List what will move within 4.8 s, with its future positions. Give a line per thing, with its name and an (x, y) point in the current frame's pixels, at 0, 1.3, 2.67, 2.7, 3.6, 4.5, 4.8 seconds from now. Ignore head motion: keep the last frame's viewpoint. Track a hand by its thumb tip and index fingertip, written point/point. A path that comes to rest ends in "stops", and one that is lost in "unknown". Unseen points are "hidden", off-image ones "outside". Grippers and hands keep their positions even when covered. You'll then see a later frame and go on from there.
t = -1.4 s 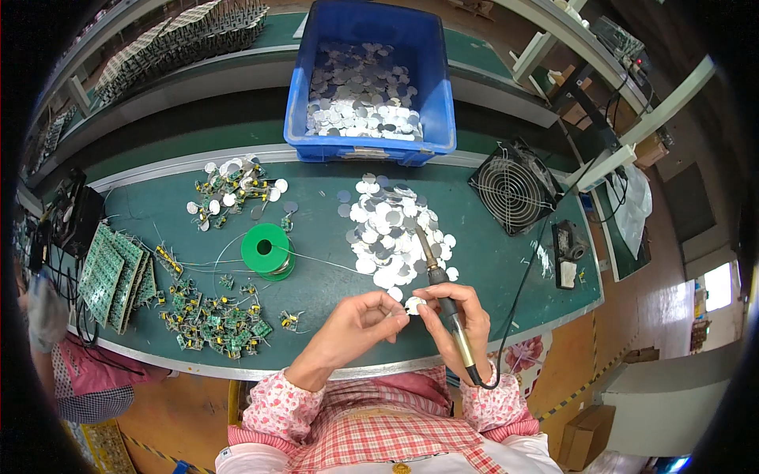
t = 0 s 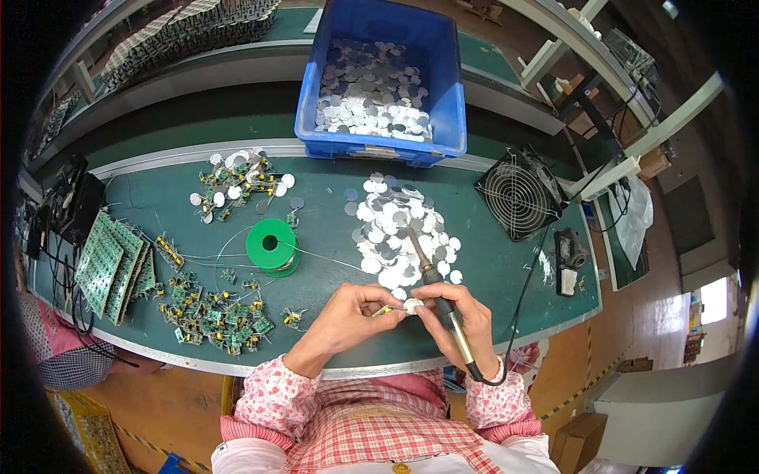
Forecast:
soldering iron: (441, 302) (449, 353) (389, 315) (389, 313) (423, 320) (407, 281) (440, 292)
small wired circuit board: (383, 310) (369, 290) hidden hidden hidden hidden hidden
small white disc: (413, 306) (391, 289) hidden hidden hidden hidden hidden
small wired circuit board: hidden hidden (345, 309) (350, 308) (383, 324) (362, 316) (364, 312)
left hand: (400, 317)/(398, 310) (389, 288)/(393, 287) (340, 314)/(338, 298) (345, 316)/(343, 299) (370, 332)/(364, 301) (371, 319)/(372, 308) (384, 310)/(383, 305)
right hand: (421, 308)/(427, 288) (442, 347)/(449, 339) (364, 317)/(373, 296) (363, 316)/(370, 296) (394, 317)/(404, 309) (393, 285)/(397, 275) (418, 285)/(424, 279)

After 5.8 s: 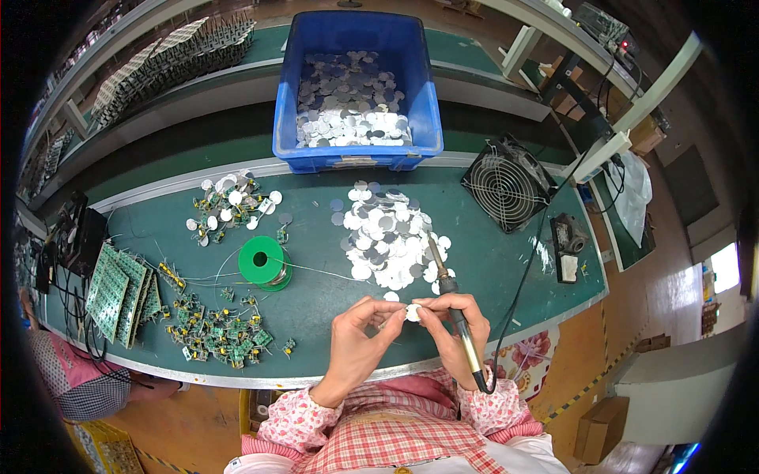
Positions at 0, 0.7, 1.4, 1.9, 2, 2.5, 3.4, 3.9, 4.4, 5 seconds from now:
soldering iron: (454, 308) (460, 327) (442, 345) (443, 344) (456, 336) (434, 304) (431, 305) (426, 304) (427, 299) (444, 342)
small wired circuit board: (378, 322) (366, 304) (364, 300) (360, 300) (360, 300) (379, 316) (370, 320) (370, 320) (367, 312) (359, 295)
small white disc: (413, 313) (388, 295) (388, 290) (388, 289) (387, 290) (405, 305) (401, 312) (401, 313) (397, 300) (386, 286)
left hand: (402, 315)/(401, 306) (381, 292)/(384, 290) (379, 291)/(380, 287) (376, 290)/(379, 287) (373, 291)/(377, 287) (395, 318)/(395, 315) (394, 321)/(389, 316) (391, 322)/(388, 314) (385, 309)/(385, 304) (374, 285)/(379, 285)
right hand: (422, 309)/(434, 301) (439, 319)/(442, 302) (431, 338)/(423, 329) (432, 337)/(426, 324) (437, 323)/(433, 308) (414, 304)/(419, 285) (413, 311)/(414, 293) (411, 312)/(409, 294) (407, 305)/(408, 285) (434, 338)/(433, 324)

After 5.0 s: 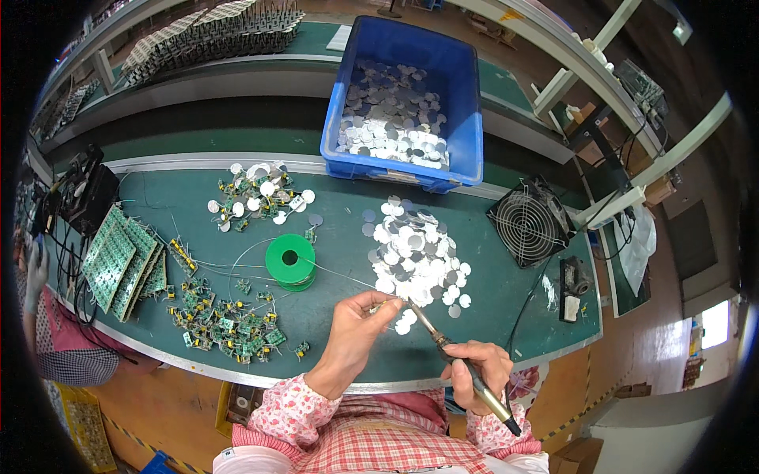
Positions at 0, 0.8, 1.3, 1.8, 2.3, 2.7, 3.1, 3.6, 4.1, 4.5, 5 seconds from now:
soldering iron: (461, 364) (467, 365) (476, 361) (452, 356) (424, 351) (436, 344) (439, 346) (448, 359) (463, 365) (451, 327) (424, 317)
small wired circuit board: (376, 308) (376, 309) (322, 277) (266, 240) stops
small white disc: (401, 302) (404, 295) (330, 276) (253, 252) stops
small wired circuit board: (301, 350) (301, 350) (301, 350) (320, 338) (355, 333) (398, 346) (402, 353) (402, 343) (379, 342) (361, 340) (357, 336)
left hand: (399, 301)/(402, 302) (400, 304)/(401, 305) (301, 233)/(275, 203) (327, 341)/(324, 335) (361, 341)/(359, 325) (394, 354)/(389, 352) (406, 358)/(399, 346) (403, 349)/(404, 331) (421, 356)/(423, 345) (380, 342)/(382, 334) (377, 330)/(376, 329)
right hand: (453, 359)/(453, 345) (459, 364)/(462, 350) (470, 350)/(471, 337) (442, 350)/(431, 335) (405, 351)/(408, 339) (401, 349)/(419, 327) (410, 350)/(424, 333) (418, 339)/(436, 325) (429, 350)/(442, 339) (432, 322)/(443, 319) (404, 319)/(414, 307)

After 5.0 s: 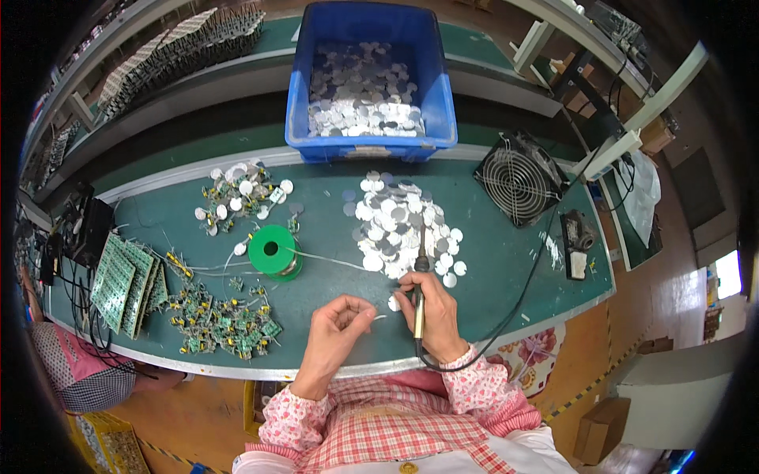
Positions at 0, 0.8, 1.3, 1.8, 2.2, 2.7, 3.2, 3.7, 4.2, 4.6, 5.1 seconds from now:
soldering iron: (420, 290) (461, 299) (465, 305) (466, 301) (467, 299) (460, 341) (453, 337) (464, 334) (446, 292) stops
small wired circuit board: (352, 318) (387, 312) (390, 313) (389, 316) (375, 301) (360, 289) (359, 289) (357, 291) (389, 313) stops
small white disc: (402, 293) (421, 303) (424, 306) (425, 305) (405, 290) (391, 280) (388, 278) (389, 278) (415, 298) stops
left hand: (371, 309)/(371, 308) (404, 309)/(399, 306) (408, 312)/(406, 307) (411, 311)/(413, 301) (397, 293)/(399, 286) (389, 279)/(390, 276) (387, 279)/(391, 276) (385, 281)/(389, 278) (409, 315)/(408, 312) (409, 310)/(406, 308) (405, 312)/(401, 305)
right hand: (400, 295)/(407, 281) (421, 309)/(440, 293) (423, 314)/(442, 300) (426, 313)/(444, 302) (441, 308)/(450, 287) (448, 334)/(446, 320) (439, 330)/(438, 317) (453, 324)/(450, 308) (424, 299)/(433, 279) (432, 300)/(436, 282) (429, 302)/(430, 285)

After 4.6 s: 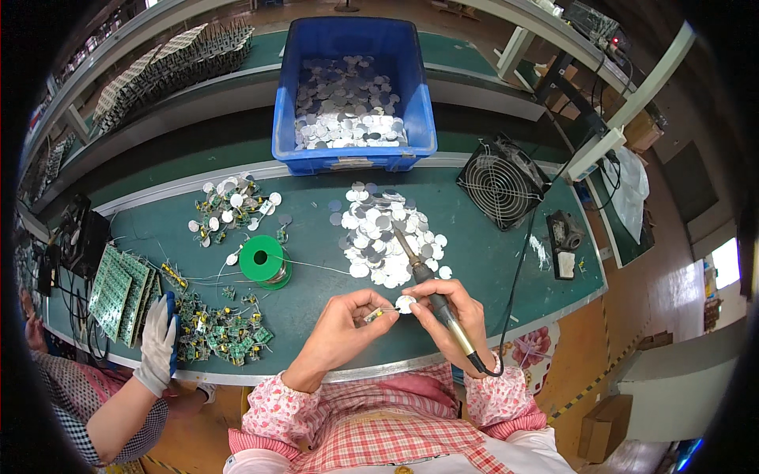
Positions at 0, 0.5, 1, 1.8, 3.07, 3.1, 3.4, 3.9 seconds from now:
soldering iron: (435, 300) (432, 298) (447, 305) (436, 339) (473, 326) (476, 326) (453, 321) (410, 318)
small wired circuit board: (374, 315) (374, 314) (350, 296) (347, 291) hidden hidden hidden hidden
small white disc: (406, 305) (404, 306) (377, 282) (372, 276) hidden hidden hidden hidden
left hand: (395, 314)/(392, 312) (392, 317)/(387, 310) (371, 289)/(373, 287) (368, 281)/(372, 280) (231, 228)/(213, 214) (227, 240)/(209, 225) (280, 337)/(275, 321) (351, 324)/(349, 318)
right hand: (416, 304)/(420, 286) (414, 305)/(414, 289) (436, 311)/(437, 290) (425, 331)/(427, 320) (464, 312)/(465, 302) (468, 310)/(468, 301) (442, 306)/(442, 295) (385, 321)/(392, 306)

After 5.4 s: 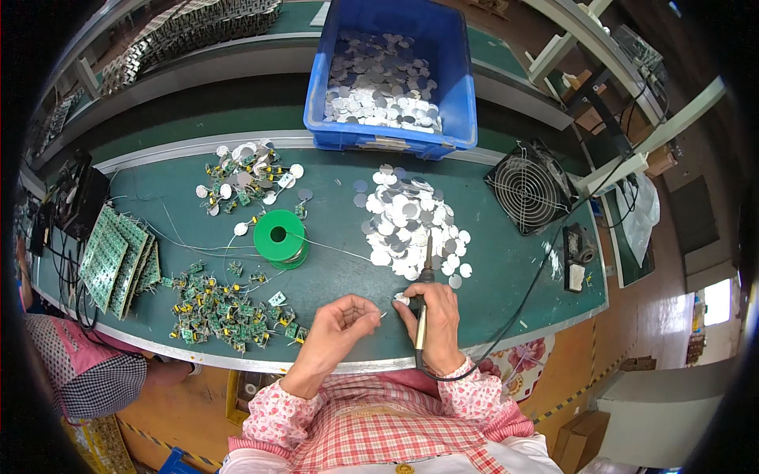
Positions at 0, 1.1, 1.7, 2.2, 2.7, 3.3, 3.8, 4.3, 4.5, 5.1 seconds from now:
soldering iron: (423, 302) (469, 310) (464, 306) (462, 300) (469, 336) (459, 334) (465, 338) (452, 296) stops
small wired circuit board: (357, 316) (391, 320) (387, 324) (386, 317) (368, 284) (369, 281) (368, 285) (396, 317) (396, 309) (391, 312)
small white disc: (402, 299) (428, 315) (425, 315) (423, 309) (401, 273) (398, 272) (402, 276) (423, 299) (429, 302) (427, 305)
left hand: (375, 315)/(376, 311) (416, 317)/(408, 312) (409, 320)/(410, 310) (408, 310)/(409, 305) (390, 273)/(392, 269) (391, 274)/(393, 269) (389, 276)/(393, 272) (414, 317)/(416, 313) (417, 315)/(414, 312) (414, 315)/(408, 309)
right hand: (402, 301)/(409, 291) (430, 314)/(446, 303) (428, 312)/(441, 302) (437, 303)/(443, 286) (460, 326)/(458, 315) (445, 323)/(442, 314) (453, 321)/(448, 312) (430, 298)/(437, 277) (436, 301)/(440, 281) (436, 305)/(438, 286)

